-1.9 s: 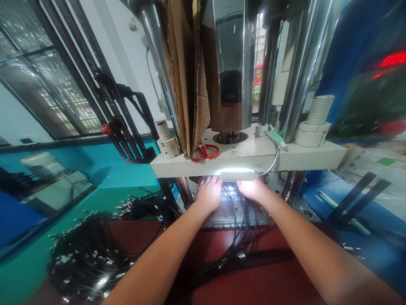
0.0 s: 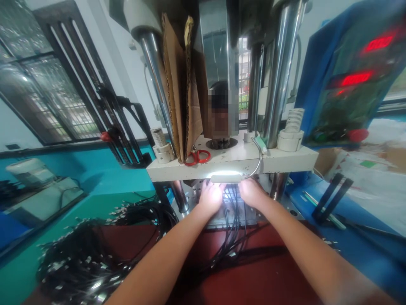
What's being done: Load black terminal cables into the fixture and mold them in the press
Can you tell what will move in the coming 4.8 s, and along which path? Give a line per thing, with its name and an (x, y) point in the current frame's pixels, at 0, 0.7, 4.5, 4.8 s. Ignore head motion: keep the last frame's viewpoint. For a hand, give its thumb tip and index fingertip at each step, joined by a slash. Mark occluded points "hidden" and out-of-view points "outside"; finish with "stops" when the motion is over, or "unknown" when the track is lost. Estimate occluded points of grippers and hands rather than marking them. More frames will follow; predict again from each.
left hand: (223, 189)/(228, 182) (211, 190)/(218, 181) outside/(221, 303) (241, 236)/(234, 231)
right hand: (239, 186)/(236, 185) (229, 185)/(230, 183) (288, 285)/(274, 254) (243, 214)/(246, 216)

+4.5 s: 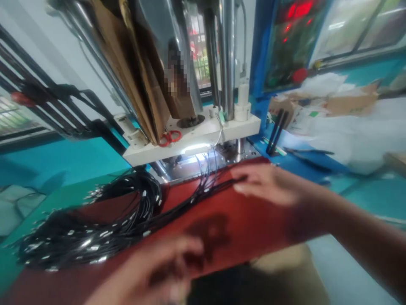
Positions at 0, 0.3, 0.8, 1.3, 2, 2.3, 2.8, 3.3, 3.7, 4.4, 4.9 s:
black terminal cable bundle: (222, 186) (222, 186) (222, 186) (212, 186) (222, 186) (224, 185) (212, 173) (187, 165) (185, 163) (189, 162) (194, 162)
left hand: (190, 237)/(195, 216) (208, 173)/(204, 173) (203, 172)/(201, 171) (209, 204)/(209, 184) (214, 199)/(214, 195) (212, 196)/(213, 198) (209, 192)/(209, 189) (191, 178)/(193, 175) (191, 178)/(190, 175) (195, 179)/(193, 182) (193, 179)/(197, 179)
right hand: (241, 191)/(233, 179) (212, 161)/(214, 162) (204, 171)/(207, 169) (206, 160)/(207, 164) (239, 223)/(235, 224) (241, 221)/(237, 223) (216, 160)/(215, 152) (182, 158)/(185, 151) (199, 122)/(197, 124) (184, 130)/(190, 127) (181, 130)/(184, 129)

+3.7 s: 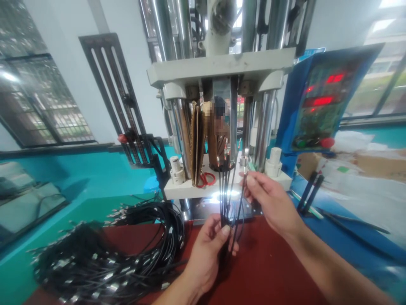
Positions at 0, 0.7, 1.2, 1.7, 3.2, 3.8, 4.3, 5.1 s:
black terminal cable bundle: (228, 212) (233, 213) (237, 213) (243, 215) (270, 269) (263, 270) (270, 278) (268, 273)
left hand: (229, 227)/(225, 222) (233, 230)/(229, 231) (230, 228)/(232, 228) (238, 236)/(238, 233) (275, 250)/(278, 247) (260, 241)/(262, 240) (268, 266)/(260, 256) (281, 258)/(268, 249)
right hand: (247, 178)/(240, 175) (236, 184)/(236, 179) (232, 182)/(229, 179) (231, 191)/(227, 192) (263, 221)/(257, 217) (257, 222)/(251, 222) (261, 221)/(257, 223) (261, 221)/(253, 221)

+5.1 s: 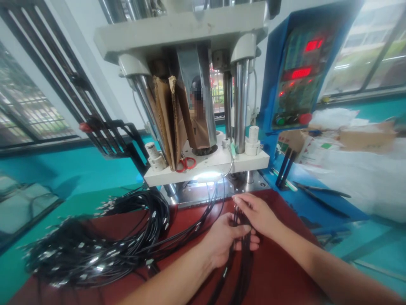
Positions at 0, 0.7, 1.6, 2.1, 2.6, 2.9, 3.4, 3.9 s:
black terminal cable bundle: (240, 241) (230, 240) (240, 238) (236, 237) (242, 238) stops
metal fixture bar: hidden (236, 182) (247, 180) (248, 184) (251, 182) (250, 182) (247, 182) (249, 186)
left hand: (253, 228)/(244, 222) (241, 221)/(236, 220) (256, 215)/(251, 212) (254, 205)/(249, 208) (261, 207)/(254, 211) (262, 208)/(254, 214) (262, 209)/(254, 215) (258, 217)/(256, 209)
right hand: (238, 199)/(232, 199) (247, 207)/(244, 208) (256, 187)/(256, 201) (256, 190)/(252, 197) (260, 188)/(253, 192) (259, 188)/(251, 193) (257, 191)/(249, 194) (257, 192)/(250, 193)

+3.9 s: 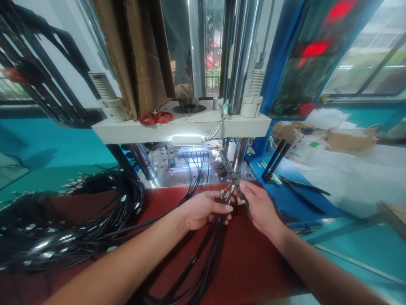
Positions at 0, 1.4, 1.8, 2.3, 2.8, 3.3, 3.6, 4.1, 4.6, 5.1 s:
metal fixture bar: (233, 177) (235, 191) (236, 193) stops
left hand: (237, 211)/(237, 202) (233, 211)/(231, 199) (235, 212)/(237, 203) (227, 204)/(227, 202) (231, 200)/(227, 198) (233, 211)/(231, 207) (233, 210)/(225, 204) (240, 206)/(235, 202) (240, 206)/(236, 204) (234, 197)/(229, 199)
right hand: (241, 184)/(233, 184) (236, 188)/(235, 197) (236, 189)/(234, 198) (237, 188)/(232, 193) (237, 188)/(233, 195) (237, 189)/(233, 195) (237, 189)/(233, 196) (235, 188)/(231, 196) (235, 190)/(233, 200) (235, 190)/(229, 195)

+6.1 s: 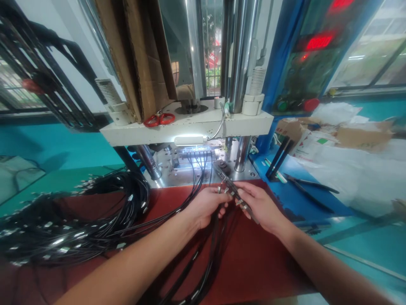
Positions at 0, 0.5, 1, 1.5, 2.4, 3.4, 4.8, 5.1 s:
left hand: (235, 199)/(231, 200) (237, 201)/(232, 204) (238, 202)/(234, 202) (227, 205)/(228, 199) (236, 197)/(229, 200) (228, 194)/(226, 196) stops

